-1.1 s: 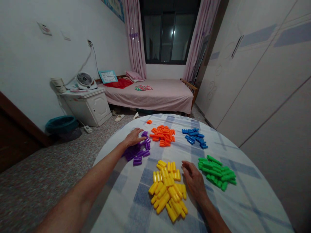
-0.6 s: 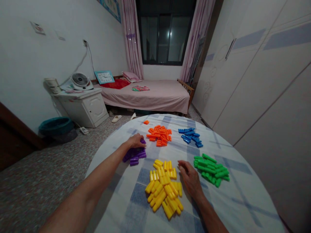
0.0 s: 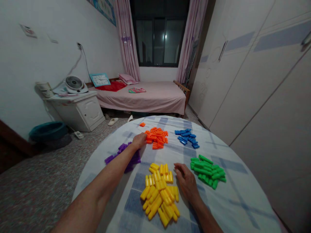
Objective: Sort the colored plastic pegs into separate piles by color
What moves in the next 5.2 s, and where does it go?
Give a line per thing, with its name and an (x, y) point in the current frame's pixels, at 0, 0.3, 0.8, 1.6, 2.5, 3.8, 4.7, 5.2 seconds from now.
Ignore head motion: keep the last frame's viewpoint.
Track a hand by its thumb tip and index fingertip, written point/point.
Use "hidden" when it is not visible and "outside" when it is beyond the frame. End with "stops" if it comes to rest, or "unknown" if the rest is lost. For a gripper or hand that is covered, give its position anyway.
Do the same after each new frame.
single orange peg: (142, 124) (142, 124) (142, 124) (142, 124) (142, 124) (159, 127) hidden hidden
pile of yellow pegs: (160, 192) (160, 192) (160, 192) (160, 192) (160, 192) (160, 192) (160, 192) (167, 201)
left hand: (146, 141)/(147, 139) (148, 138)/(148, 137) (156, 139)/(156, 139) (113, 152)/(112, 148) (139, 155)/(139, 146) (158, 133)/(162, 130) (149, 174)/(152, 168) (173, 181)/(176, 175)

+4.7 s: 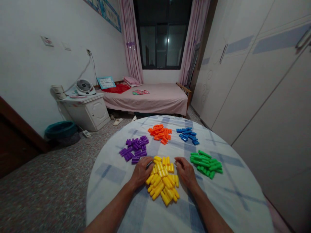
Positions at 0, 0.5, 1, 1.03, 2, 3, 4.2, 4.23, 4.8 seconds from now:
pile of yellow pegs: (163, 179) (168, 189) (170, 189) (170, 189) (171, 189) (171, 189) (169, 180) (168, 178) (163, 167)
pile of green pegs: (206, 164) (206, 164) (206, 164) (206, 164) (194, 161) (192, 160) (181, 157) (181, 156) (179, 155)
left hand: (152, 164)/(155, 159) (174, 170)/(177, 165) (167, 162)/(170, 165) (167, 162)/(170, 165) (166, 163)/(169, 166) (166, 165)/(169, 166) (185, 216)/(190, 197) (184, 211)/(189, 193) (165, 167)/(166, 166)
right hand: (178, 162)/(174, 160) (176, 163)/(174, 157) (194, 159)/(191, 154) (199, 158)/(197, 153) (205, 159)/(204, 156) (202, 158)/(202, 154) (190, 159)/(187, 155) stops

